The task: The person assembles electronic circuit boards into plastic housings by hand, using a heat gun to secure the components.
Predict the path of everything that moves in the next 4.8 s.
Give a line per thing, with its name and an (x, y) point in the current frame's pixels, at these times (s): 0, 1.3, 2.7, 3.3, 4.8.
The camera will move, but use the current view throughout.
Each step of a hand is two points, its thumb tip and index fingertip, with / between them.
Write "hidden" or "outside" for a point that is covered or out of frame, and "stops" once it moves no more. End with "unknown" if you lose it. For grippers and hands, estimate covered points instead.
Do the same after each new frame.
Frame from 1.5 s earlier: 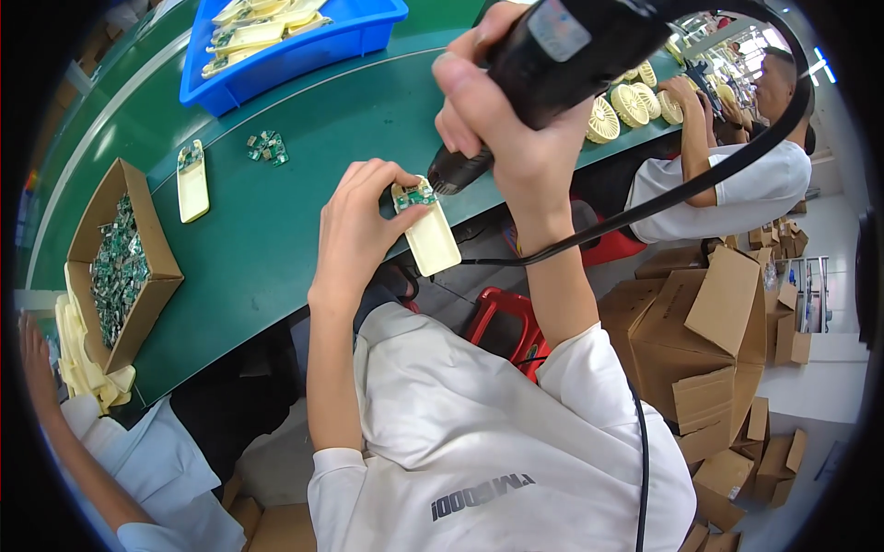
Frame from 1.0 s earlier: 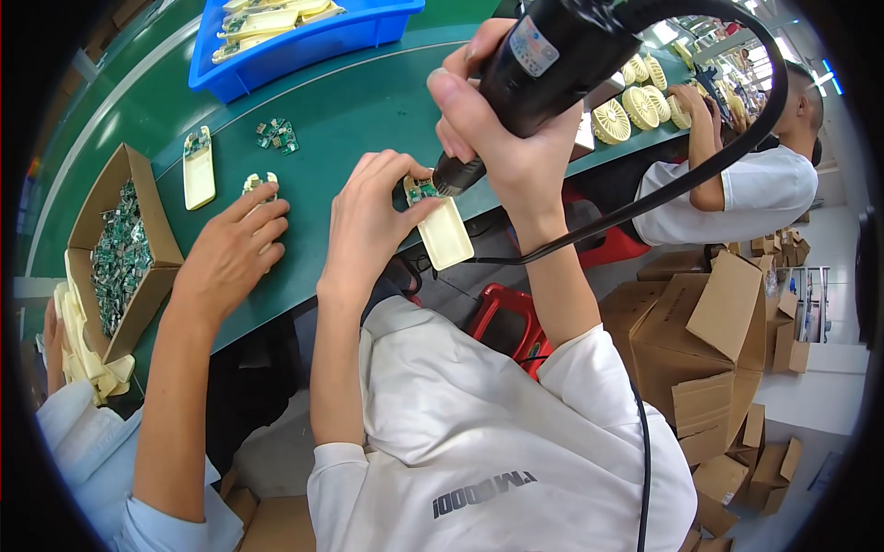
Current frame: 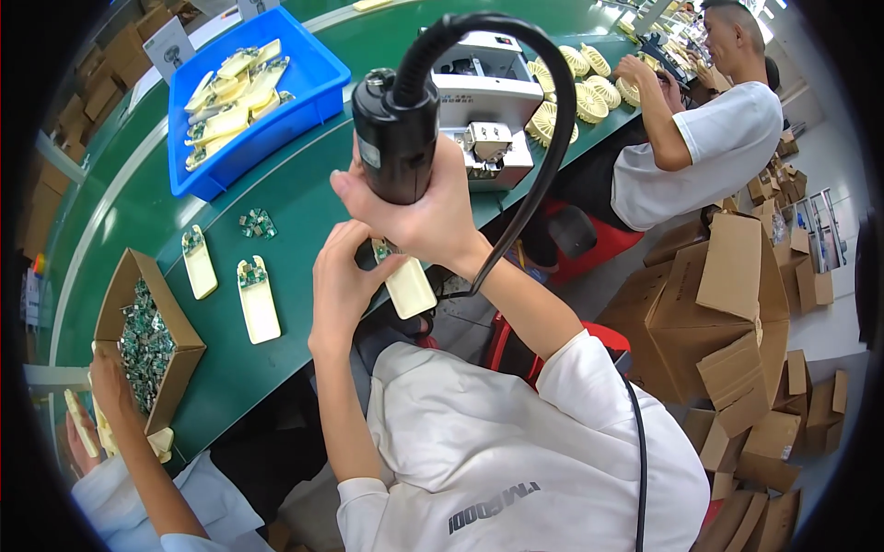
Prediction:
black corded electric screwdriver: (396, 141) (567, 280) (569, 69) (547, 114) (434, 136)
cream housing with circuit board: (257, 299) (257, 299) (405, 268) (402, 269) (397, 274)
left hand: (397, 261)/(379, 242) (257, 216)/(251, 191) (397, 257)/(388, 227) stops
right hand: (334, 193)/(349, 156) (509, 276)/(540, 261) (518, 45)/(544, 38) (483, 101)/(511, 79) (360, 170)/(386, 147)

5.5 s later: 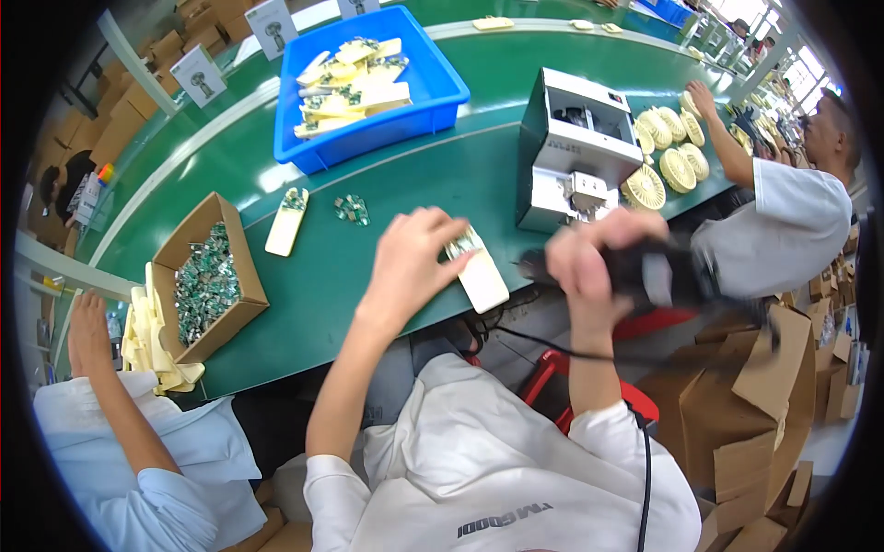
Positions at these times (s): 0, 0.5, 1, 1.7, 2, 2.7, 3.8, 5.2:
black corded electric screwdriver: (624, 273) (627, 351) (623, 340) (654, 343) (733, 249) (673, 146) (545, 188) (552, 190)
cream housing with circuit board: (477, 270) (336, 90) hidden hidden hidden hidden hidden hidden
cream housing with circuit board: (286, 222) (286, 222) (286, 222) (358, 246) (485, 294) stops
left hand: (465, 241)/(461, 218) (342, 80)/(319, 78) (289, 208)/(295, 175) (355, 228)/(351, 199) (475, 277)/(468, 249) (479, 275)/(476, 246) stops
right hand: (566, 250)/(612, 238) (594, 337)/(621, 328) (598, 323)/(620, 316) (637, 323)/(658, 317) (732, 215)/(754, 206) (636, 118)/(652, 114) (470, 198)/(493, 173) (478, 195)/(506, 184)

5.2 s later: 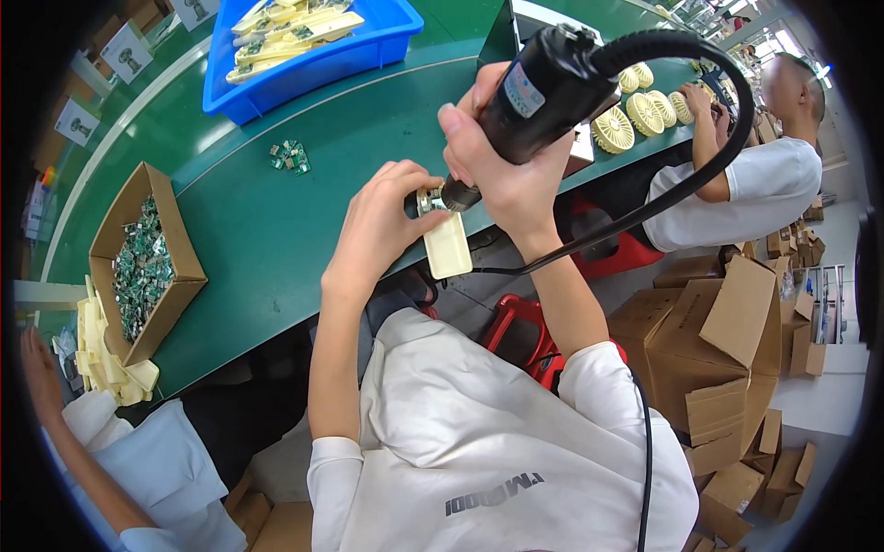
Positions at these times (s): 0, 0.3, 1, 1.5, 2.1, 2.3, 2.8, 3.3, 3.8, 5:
black corded electric screwdriver: (528, 110) (521, 118) (599, 297) (584, 297) (546, 277) (528, 273) (530, 282) (511, 272) (433, 128) (308, 151)
cream housing with circuit board: (443, 236) (393, 175) (274, 39) hidden hidden hidden hidden hidden hidden hidden
cream plastic housing shell: hidden hidden hidden hidden hidden (139, 373) (139, 373) (145, 369) (338, 354) (264, 268)
right hand: (439, 119)/(473, 104) (436, 125)/(473, 108) (575, 291)/(594, 279) (557, 287)/(578, 278) (515, 269)/(536, 257) (500, 267)/(522, 254) (493, 283)/(518, 263) (466, 273)/(493, 250) (383, 161)/(393, 132) (288, 210)/(271, 153)

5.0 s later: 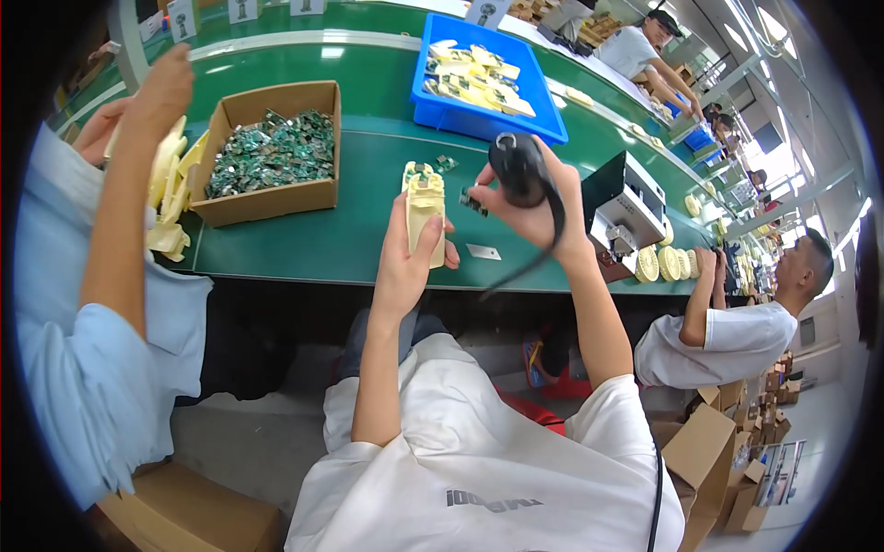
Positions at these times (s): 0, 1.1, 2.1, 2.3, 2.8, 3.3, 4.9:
black corded electric screwdriver: (519, 172) (515, 267) (550, 205) (548, 205) (547, 210) (546, 215) (565, 239)
cream plastic housing shell: (425, 221) (471, 235) (459, 256) (458, 256) (452, 256) (449, 260) (442, 316)
small green circuit board: (474, 203) (474, 219) (475, 223) (476, 223) (472, 222) (470, 222) (499, 256)
left hand: (434, 216)/(432, 189) (469, 227)/(468, 199) (458, 222)/(483, 217) (458, 222)/(481, 219) (455, 222)/(481, 218) (449, 221)/(479, 205) (502, 268)/(502, 221)
right hand: (479, 196)/(494, 157) (475, 227)/(508, 208) (499, 226)/(515, 191) (497, 226)/(513, 192) (490, 227)/(512, 193) (491, 242)/(501, 202) (519, 259)/(529, 226)

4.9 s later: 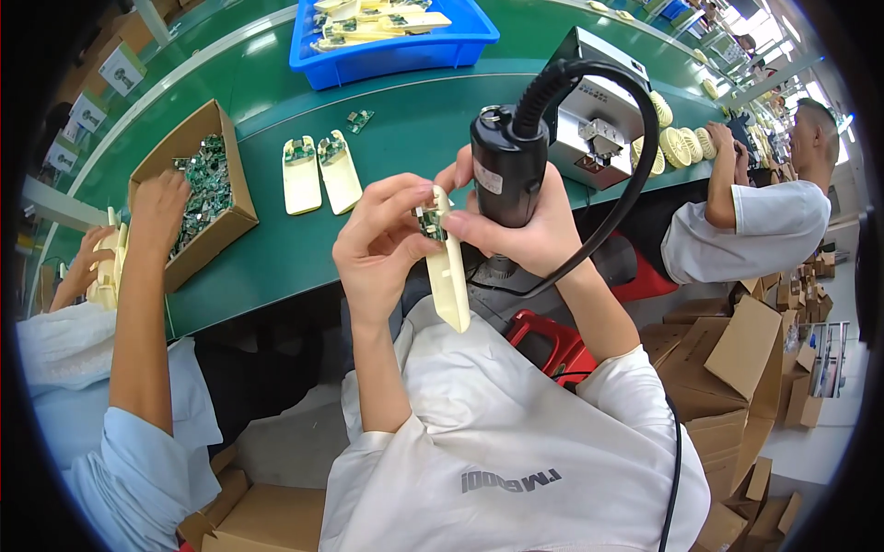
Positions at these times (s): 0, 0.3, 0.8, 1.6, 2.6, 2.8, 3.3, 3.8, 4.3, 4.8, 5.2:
black corded electric screwdriver: (507, 177) (573, 170) (612, 250) (555, 362) (594, 369) (596, 365) (591, 362) (564, 387) (559, 381) (586, 402) (613, 379)
cream plastic housing shell: (446, 262) (462, 248) (478, 315) (478, 315) (478, 315) (478, 315) (478, 315) (478, 315) (467, 321) (563, 275) (590, 331)
small green circuit board: (431, 222) (458, 209) (462, 318) (515, 385) (565, 359) (570, 351) (571, 344) (546, 370) (541, 367) (571, 378) (590, 347)
left hand: (442, 233)/(419, 178) (447, 227)/(445, 191) (455, 304)/(462, 296) (502, 380)/(507, 375) (554, 368)/(562, 354) (553, 357)/(559, 348) (533, 287)/(527, 284) (491, 316)/(490, 315) (465, 315)/(468, 320) (550, 270)/(560, 264) (575, 334)/(581, 312)
right hand: (446, 228)/(452, 175) (505, 189)/(527, 146) (582, 246)/(598, 232) (524, 387)/(535, 359) (567, 358)/(583, 350) (569, 356)/(584, 348) (574, 348)/(584, 348) (545, 373)/(557, 372) (541, 367)/(552, 377) (572, 381)/(584, 388) (591, 355)/(611, 356)

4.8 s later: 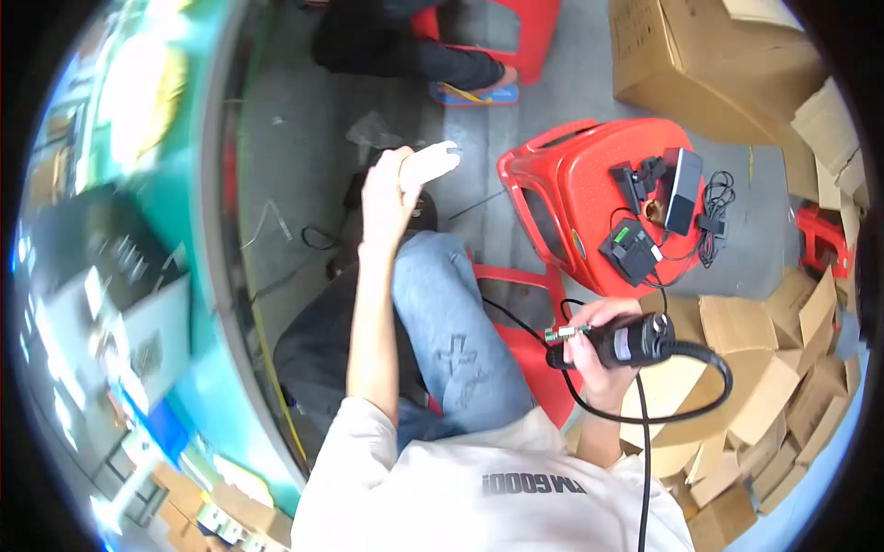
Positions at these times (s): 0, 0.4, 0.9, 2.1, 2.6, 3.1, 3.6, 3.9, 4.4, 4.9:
black corded electric screwdriver: (617, 344) (550, 461) outside outside outside outside outside (274, 551) outside (273, 538)
cream plastic housing shell: (427, 166) (410, 467) outside outside outside outside outside outside outside outside
small green circuit board: (562, 334) (454, 456) (286, 551) outside outside outside (295, 551) (290, 542) (281, 531) (291, 532)
left hand: (415, 175)/(413, 155) (420, 448)/(402, 389) (286, 548)/(254, 516) outside outside outside (296, 550)/(280, 533) (281, 542)/(282, 527) (281, 532)/(275, 508) (285, 539)/(277, 515)
right hand: (568, 337)/(599, 318) (473, 457)/(505, 442) (297, 551)/outside outside outside outside outside (289, 543)/(258, 534) (286, 541)/(250, 531) (298, 534)/(259, 520)

